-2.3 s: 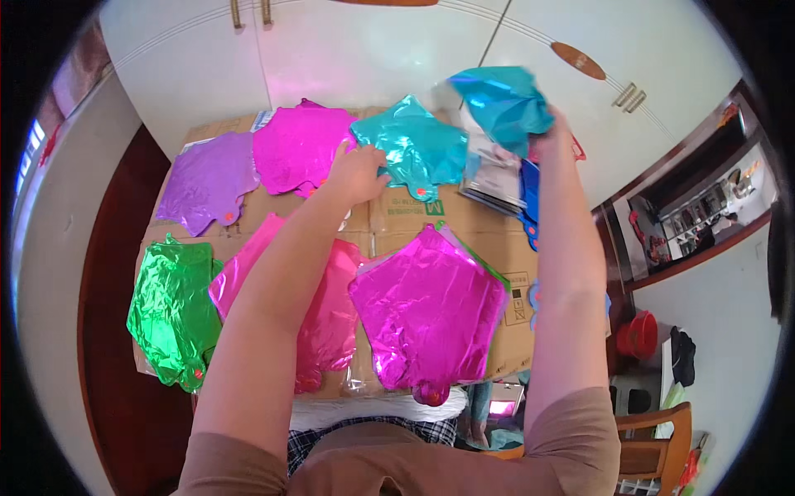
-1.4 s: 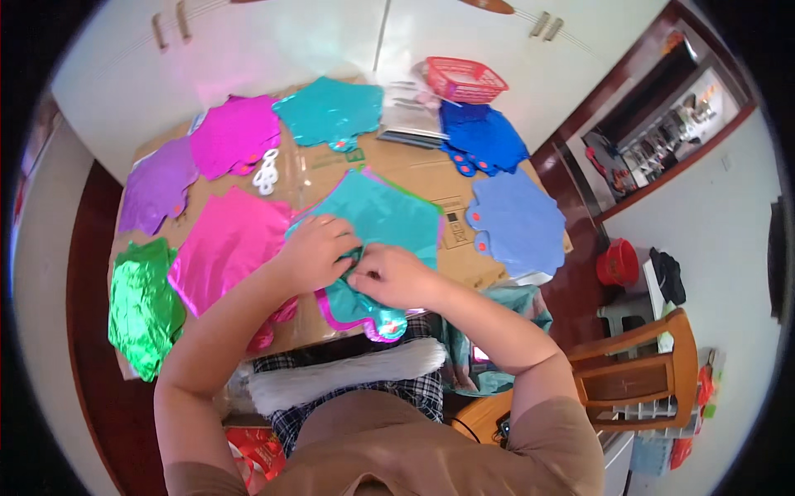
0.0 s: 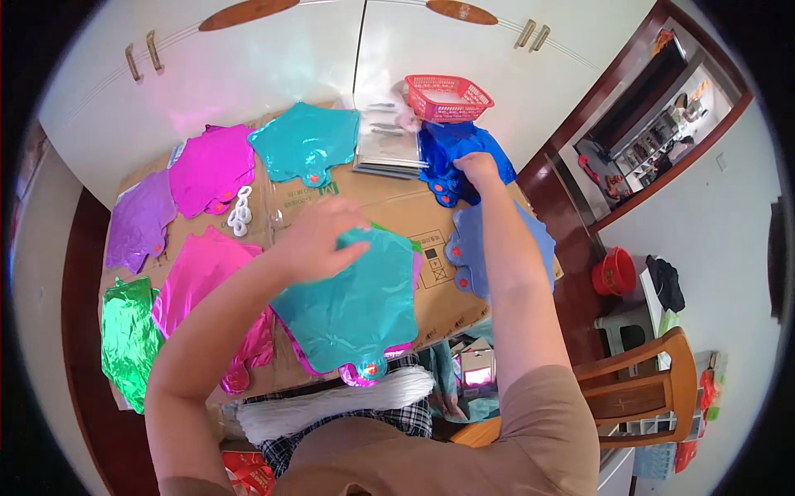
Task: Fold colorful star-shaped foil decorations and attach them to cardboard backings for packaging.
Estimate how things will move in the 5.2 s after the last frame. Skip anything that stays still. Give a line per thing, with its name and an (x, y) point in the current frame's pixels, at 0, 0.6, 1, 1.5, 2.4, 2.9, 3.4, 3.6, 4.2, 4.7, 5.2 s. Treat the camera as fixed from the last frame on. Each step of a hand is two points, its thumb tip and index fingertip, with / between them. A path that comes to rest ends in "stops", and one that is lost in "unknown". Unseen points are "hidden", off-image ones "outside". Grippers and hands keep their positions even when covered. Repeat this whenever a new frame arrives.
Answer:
teal foil star balloon: (350, 301) (375, 293) (375, 293) (375, 293) (375, 293) (375, 293) hidden hidden hidden hidden hidden
dark blue foil star balloon: (457, 151) (455, 147) (456, 147) (467, 151) (579, 140) (324, 288) (347, 311) (347, 299) stops
light blue foil star balloon: (528, 246) (528, 246) (528, 246) (528, 246) (528, 246) (528, 246) (499, 260) (503, 252) (517, 254) (520, 252) (505, 214)
left hand: (360, 248)/(363, 226) (438, 192)/(436, 178) (444, 183)/(437, 171) (459, 176)/(460, 158) (456, 177)/(453, 162) (300, 220)/(301, 198) (325, 316)/(331, 285) (326, 307)/(327, 278) (493, 263)/(489, 251) (504, 235)/(495, 237) (482, 125)/(487, 137)
right hand: (451, 164)/(459, 167) (464, 156)/(467, 160) (461, 157)/(462, 162) (480, 148)/(478, 156) (592, 139)/(584, 132) (344, 314)/(351, 314) (484, 235)/(502, 245) (486, 239)/(499, 245) (545, 263)/(545, 266) (498, 286)/(500, 273) (500, 267)/(515, 263)

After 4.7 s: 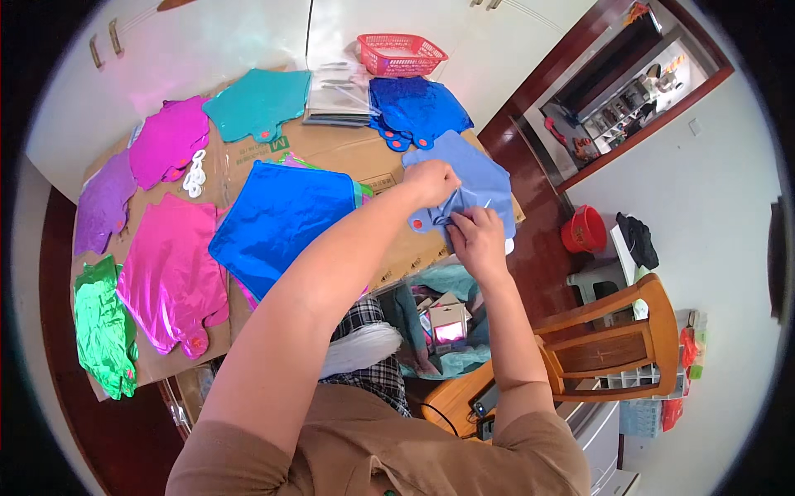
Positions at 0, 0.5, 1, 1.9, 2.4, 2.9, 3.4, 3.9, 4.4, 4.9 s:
light blue foil star balloon: (470, 186) (449, 145) (354, 46) (284, 240) (276, 246) (279, 271) (294, 273) (302, 296) (301, 291) (314, 294)
stack of multicolored foil star balloons: (286, 226) (286, 226) (286, 226) (286, 226) (250, 268) (252, 301) (267, 299) (262, 333) (269, 322) (283, 324)
left hand: (458, 179)/(450, 182) (425, 68)/(432, 81) (293, 23)/(312, 37) (313, 353)/(318, 345) (324, 301)/(343, 303) (329, 316)/(343, 320) (341, 321)/(352, 328) (338, 348)/(356, 355) (335, 346)/(354, 348) (348, 351)/(360, 359)
right hand: (454, 228)/(455, 215) (455, 209)/(471, 206) (451, 200)/(475, 203) (344, 196)/(347, 191) (320, 188)/(332, 152) (326, 223)/(337, 187) (338, 212)/(351, 189) (382, 237)/(372, 239) (373, 259)/(371, 239) (336, 201)/(345, 201)

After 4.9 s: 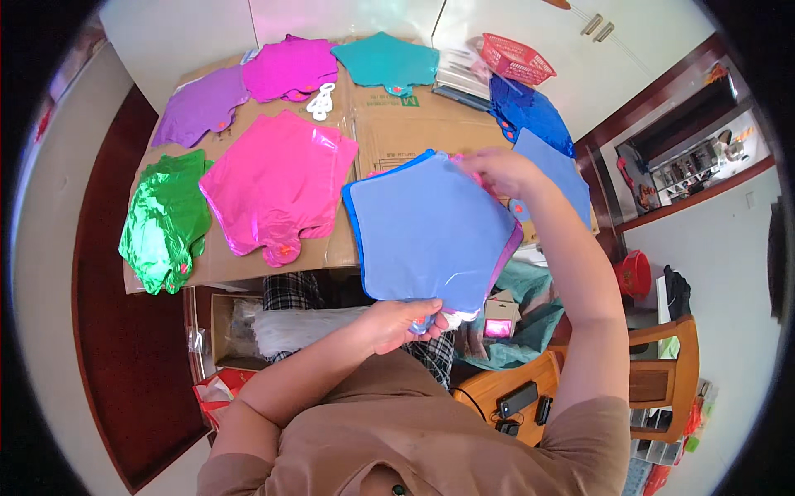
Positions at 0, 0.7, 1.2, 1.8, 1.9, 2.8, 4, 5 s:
light blue foil star balloon: (430, 233) (425, 236) (436, 236) (440, 232) (440, 231) (423, 220) (429, 220) (422, 209)
stack of multicolored foil star balloons: (430, 233) (425, 237) (436, 236) (441, 232) (441, 231) (424, 220) (430, 220) (424, 210)
left hand: (438, 299)/(443, 312) (450, 301)/(461, 312) (454, 298)/(460, 309) (451, 294)/(456, 308) (440, 293)/(448, 299) (445, 284)/(446, 296) (437, 276)/(443, 285) (442, 265)/(446, 273)
right hand: (459, 163)/(460, 169) (420, 147)/(428, 152) (440, 149)/(447, 152) (456, 169)/(449, 160) (454, 168)/(447, 159) (422, 138)/(434, 139) (439, 155)/(431, 151) (417, 131)/(388, 114)

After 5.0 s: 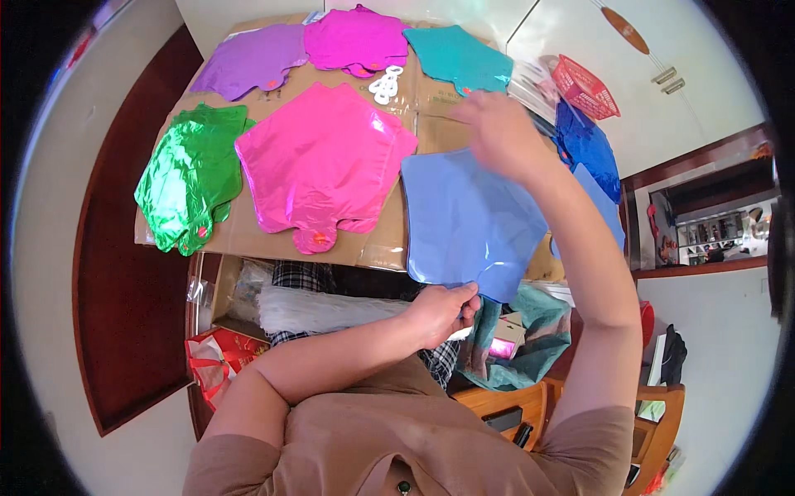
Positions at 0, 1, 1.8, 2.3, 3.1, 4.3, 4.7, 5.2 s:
light blue foil star balloon: (470, 223) (500, 245) (500, 250) (495, 246) (502, 231) (476, 154) stops
stack of multicolored foil star balloons: (470, 223) (486, 226) (479, 235) (476, 231) (487, 226) (468, 220) stops
left hand: (475, 284)/(477, 294) (478, 281)/(476, 290) (429, 287)/(416, 290) (447, 242)/(459, 193) (444, 251)/(468, 190) (448, 254)/(465, 190) (453, 235)/(464, 191) (458, 218)/(463, 188)
right hand: (485, 142)/(459, 115) (485, 205)/(483, 195) (485, 215)/(486, 208) (481, 212)/(482, 207) (527, 230)/(516, 239) (468, 217)/(481, 194) (465, 213)/(494, 172) (476, 202)/(477, 204)

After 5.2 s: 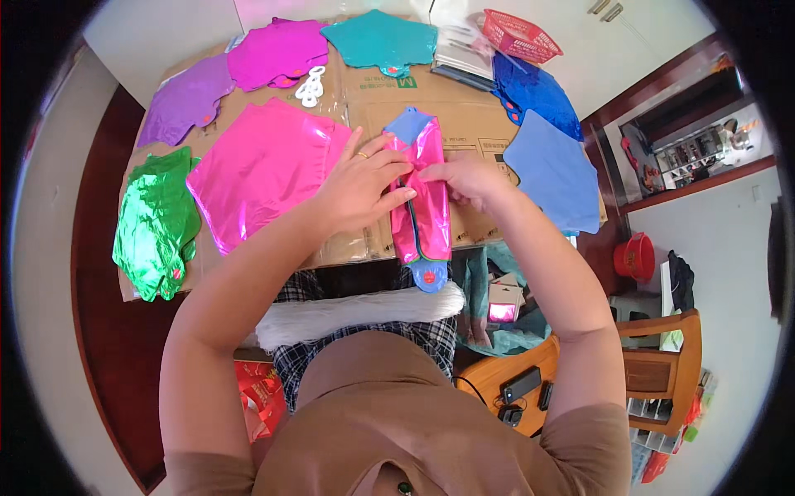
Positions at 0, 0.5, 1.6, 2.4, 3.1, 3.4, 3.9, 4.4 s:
light blue foil star balloon: (409, 126) (444, 96) hidden hidden hidden hidden hidden hidden
stack of multicolored foil star balloons: (419, 201) (428, 182) (431, 255) (416, 253) (409, 308) (417, 295) (428, 254) (420, 257)
left hand: (408, 196)/(408, 165) (418, 187)/(426, 191) (412, 246)/(427, 233) (400, 250)/(404, 255) (368, 267)/(394, 261) (376, 263)/(399, 258) (400, 270)/(406, 249) (395, 268)/(408, 266)
right hand: (425, 176)/(428, 178) (436, 187)/(431, 179) (487, 237)/(455, 230) (441, 266)/(424, 260) (467, 308)/(435, 281) (452, 280)/(445, 250) (438, 279)/(430, 272) (445, 254)/(434, 249)

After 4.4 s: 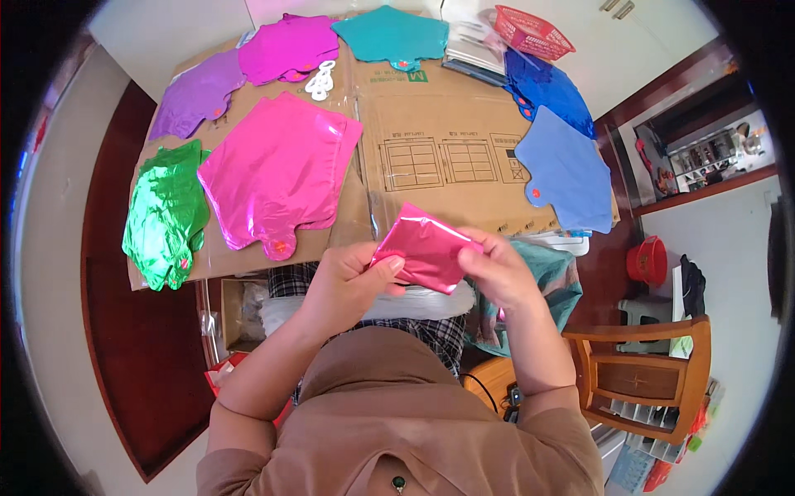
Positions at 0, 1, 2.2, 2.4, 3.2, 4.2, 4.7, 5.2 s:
stack of multicolored foil star balloons: (426, 250) (414, 251) (534, 152) (541, 151) (536, 155) (536, 163) (545, 162) (553, 145)
clear plastic packaging bag: (475, 50) (475, 50) (475, 50) (475, 50) (475, 50) (479, 54) (473, 90) (470, 115)
left hand: (400, 261)/(414, 259) (397, 259)/(407, 256) (446, 75)/(437, 67) (444, 72)/(438, 63) (445, 75)/(438, 69) (453, 74)/(449, 74) (441, 101)/(437, 103) (445, 114)/(439, 107)
right hand: (452, 248)/(441, 242) (414, 244)/(406, 187) (541, 158)/(537, 149) (548, 160)/(543, 151) (543, 163)/(539, 158) (541, 172)/(537, 164) (551, 170)/(549, 159) (560, 151)/(561, 137)

